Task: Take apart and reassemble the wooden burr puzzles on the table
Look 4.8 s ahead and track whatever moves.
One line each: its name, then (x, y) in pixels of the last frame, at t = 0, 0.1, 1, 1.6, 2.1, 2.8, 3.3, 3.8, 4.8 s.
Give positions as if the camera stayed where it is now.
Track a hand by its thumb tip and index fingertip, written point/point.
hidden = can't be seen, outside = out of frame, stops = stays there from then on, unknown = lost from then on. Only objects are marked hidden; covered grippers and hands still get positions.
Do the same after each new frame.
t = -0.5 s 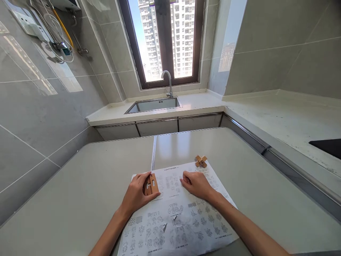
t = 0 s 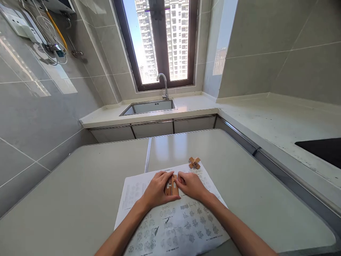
flat slotted wooden cross puzzle: (172, 187) (174, 184) (173, 177) (164, 170) (162, 175) (162, 173) (162, 170) (157, 164) (158, 165)
left hand: (180, 200)/(177, 172) (181, 199)/(179, 170) (158, 171)/(159, 173) (157, 170)/(155, 178) (158, 168)/(160, 176) (158, 167)/(161, 173) (158, 169)/(162, 173) (156, 167)/(160, 169) (157, 168)/(161, 169)
right hand: (178, 180)/(182, 184) (179, 178)/(182, 181) (171, 186)/(172, 166) (160, 177)/(163, 162) (156, 188)/(158, 168) (155, 185)/(159, 166) (157, 181)/(160, 163) (166, 197)/(164, 172) (160, 170)/(168, 161)

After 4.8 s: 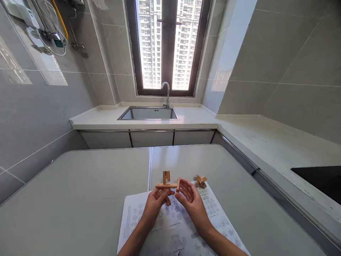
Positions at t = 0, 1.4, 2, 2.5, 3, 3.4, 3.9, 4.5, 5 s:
flat slotted wooden cross puzzle: (168, 183) (173, 189) (174, 189) (185, 188) (188, 184) (190, 181) stops
left hand: (169, 189)/(171, 188) (174, 195)/(174, 192) (176, 199)/(164, 180) (163, 190)/(158, 189) (160, 193)/(151, 203) (134, 244)/(133, 232) unknown
right hand: (177, 193)/(180, 180) (175, 196)/(175, 184) (172, 196)/(176, 184) (188, 199)/(182, 182) (194, 203)/(181, 189) (219, 250)/(201, 226) outside/(203, 230) outside/(205, 234) outside/(207, 234)

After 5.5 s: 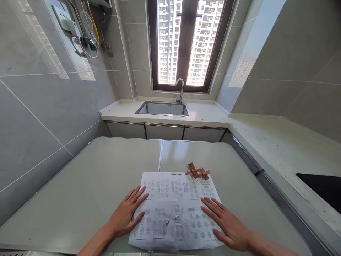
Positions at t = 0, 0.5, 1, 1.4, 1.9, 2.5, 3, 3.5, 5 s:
chunky light wooden burr puzzle: (205, 174) (205, 174) (204, 173) (196, 191) (188, 206) (185, 199) (181, 179) (181, 180) (183, 177)
left hand: (143, 211)/(150, 194) (144, 211)/(151, 193) (142, 209)/(148, 193) (168, 205)/(169, 191) (192, 222)/(192, 202) (188, 208)/(190, 196) (185, 189)/(182, 175) (184, 187)/(183, 175) (165, 178)/(167, 172)
right hand: (213, 231)/(202, 208) (212, 215)/(203, 200) (205, 175)/(204, 173) (205, 193)/(200, 190) (199, 210)/(191, 208) (188, 209)/(185, 211) (184, 184)/(184, 182) (184, 183)/(183, 181) (186, 178)/(183, 179)

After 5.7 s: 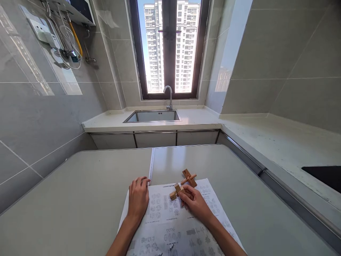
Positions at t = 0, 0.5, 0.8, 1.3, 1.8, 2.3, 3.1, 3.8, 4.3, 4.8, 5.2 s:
flat slotted wooden cross puzzle: (189, 178) (189, 178) (189, 178) (189, 178) (189, 178) (189, 178) (189, 178) (189, 178) (188, 179) (184, 182) (178, 193)
chunky light wooden burr puzzle: (177, 192) (177, 193) (175, 194) (172, 195) (172, 200) (173, 202) (153, 193) (147, 194) (140, 197) stops
notched light wooden block: (143, 194) (134, 196) stops
left hand: (148, 185)/(152, 183) (175, 200)/(174, 201) (174, 198)/(175, 202) (171, 200)/(169, 201) (171, 204)/(170, 201) (178, 215)/(177, 192) (156, 194)/(159, 185) (147, 192)/(152, 188) (161, 198)/(167, 199) (169, 205)/(175, 210) (177, 211)/(171, 187)
right hand: (179, 192)/(178, 194) (177, 196)/(177, 194) (178, 195)/(177, 194) (173, 202)/(175, 186) (179, 200)/(177, 194) (179, 196)/(173, 194) (179, 198)/(176, 198) (181, 195)/(178, 193) (184, 189)/(187, 178) (188, 184)/(185, 184) (185, 189)/(189, 199)

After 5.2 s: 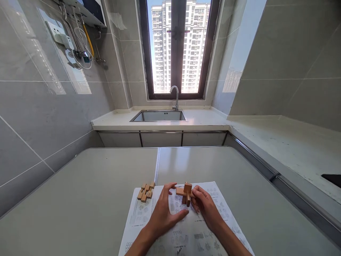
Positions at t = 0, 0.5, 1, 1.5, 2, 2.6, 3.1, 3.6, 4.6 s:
flat slotted wooden cross puzzle: (185, 193) (181, 201) (182, 200) (183, 203) (183, 203) (184, 203) (180, 193) (180, 196) (176, 193)
left hand: (184, 212)/(178, 187) (187, 217)/(182, 188) (187, 218)/(182, 188) (188, 221)/(183, 189) (190, 219)/(184, 189) (191, 221)/(187, 191) (184, 205)/(178, 186) (185, 204)/(180, 187) (167, 184)/(182, 190)
right hand: (193, 189)/(196, 199) (188, 199)/(193, 200) (189, 196)/(187, 197) (189, 197)/(187, 203) (189, 200)/(187, 199) (190, 197)/(189, 196) (189, 196)/(185, 196) (200, 187)/(199, 188) (190, 197)/(189, 195)

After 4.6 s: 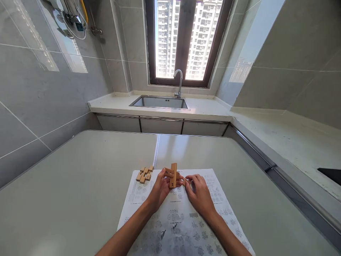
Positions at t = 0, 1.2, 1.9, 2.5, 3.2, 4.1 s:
flat slotted wooden cross puzzle: (173, 176) (180, 182) (181, 181) (182, 183) (180, 179) (179, 183)
left hand: (165, 168)/(180, 174) (183, 189)/(183, 176) (184, 186)/(189, 173) (183, 187)/(188, 173) (175, 178)/(176, 192) (175, 183)/(175, 173)
right hand: (186, 181)/(185, 179) (183, 186)/(183, 174) (186, 184)/(184, 172) (187, 184)/(184, 172) (198, 175)/(196, 164) (187, 182)/(184, 171)

